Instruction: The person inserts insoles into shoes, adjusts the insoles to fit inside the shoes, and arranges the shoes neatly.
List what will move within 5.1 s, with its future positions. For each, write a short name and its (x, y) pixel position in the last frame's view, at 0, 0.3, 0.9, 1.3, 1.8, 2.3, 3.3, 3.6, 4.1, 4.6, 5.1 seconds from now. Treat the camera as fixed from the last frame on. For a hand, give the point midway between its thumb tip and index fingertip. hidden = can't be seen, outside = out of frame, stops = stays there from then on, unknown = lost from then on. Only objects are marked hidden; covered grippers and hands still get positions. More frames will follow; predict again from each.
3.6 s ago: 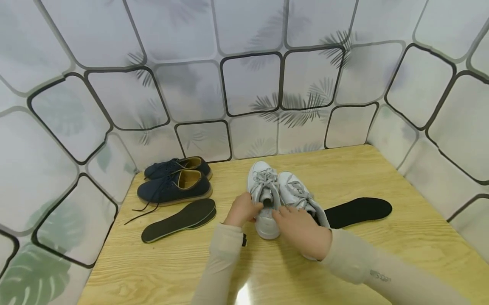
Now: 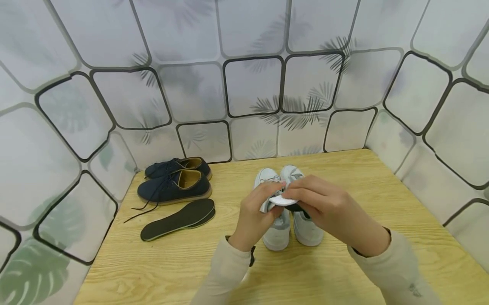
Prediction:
black insole with white underside: (287, 202) (281, 194) (275, 179) (295, 180) (290, 186) (295, 170) (306, 227) (291, 221) (283, 222) (285, 230) (284, 235)
left hand: (284, 194) (277, 192) (259, 178) (255, 175) (263, 189) (258, 177) (275, 199) stops
right hand: (290, 195) (280, 190) (272, 185) (283, 183) (275, 190) (293, 176) (291, 216) (283, 210) (277, 206) (269, 217) (275, 223)

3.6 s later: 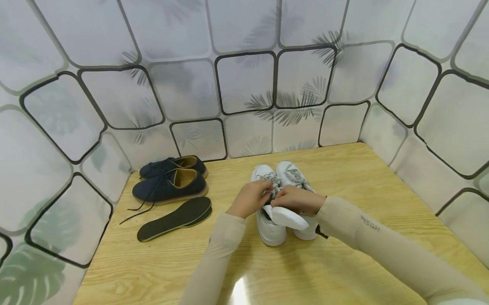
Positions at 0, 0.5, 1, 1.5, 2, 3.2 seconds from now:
black insole with white underside: (287, 217) (280, 218) (281, 226) (281, 231) (276, 221) (269, 207)
right hand: (279, 206) (273, 203) (266, 213) (271, 219) (271, 210) (270, 222)

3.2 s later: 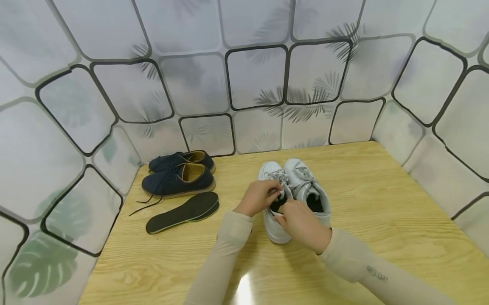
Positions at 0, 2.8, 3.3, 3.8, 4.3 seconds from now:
white sneaker (left foot): (275, 201) (277, 202) (283, 199) (297, 193) (296, 192)
white sneaker (right foot): (309, 194) hidden (314, 197) (327, 193) (328, 191)
black insole with white underside: (277, 206) (282, 211) (287, 207) (302, 200) (300, 199)
left hand: (281, 192) (271, 204) (278, 205) (291, 199) (282, 188)

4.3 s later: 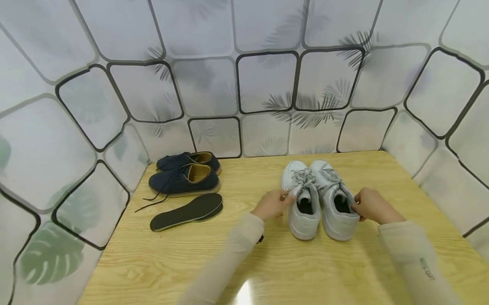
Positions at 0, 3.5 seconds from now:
left hand: (287, 193) (254, 201)

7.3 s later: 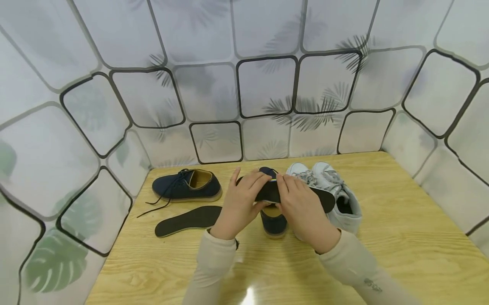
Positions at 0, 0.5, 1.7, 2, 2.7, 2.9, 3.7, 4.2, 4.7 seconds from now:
navy suede shoe (right foot): (273, 211) (273, 211) (271, 195) stops
dark olive insole: (277, 191) (293, 195) (278, 225) (276, 223) (272, 219) (273, 217) (279, 226) (274, 220) (273, 205)
left hand: (269, 190) (247, 176) (270, 195) stops
right hand: (277, 192) (292, 189) (274, 212) (271, 210) (267, 206) (266, 206) (270, 217) (266, 210) (270, 220)

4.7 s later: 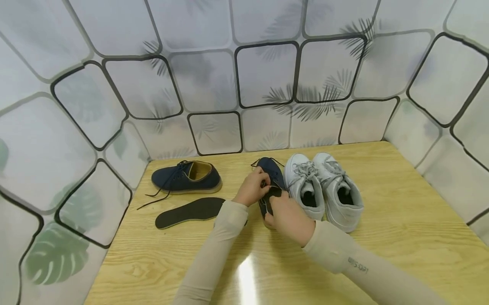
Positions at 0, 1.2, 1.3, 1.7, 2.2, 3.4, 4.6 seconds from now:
navy suede shoe (left foot): (186, 177) (186, 177) (186, 177) (186, 177) (184, 178) (243, 185) (243, 197)
left hand: (270, 186) (269, 186) (269, 186) (270, 187) (215, 169) (252, 208) (220, 193)
right hand: (270, 213) (274, 203) (274, 204) (262, 208) (264, 214) (273, 213) (274, 215)

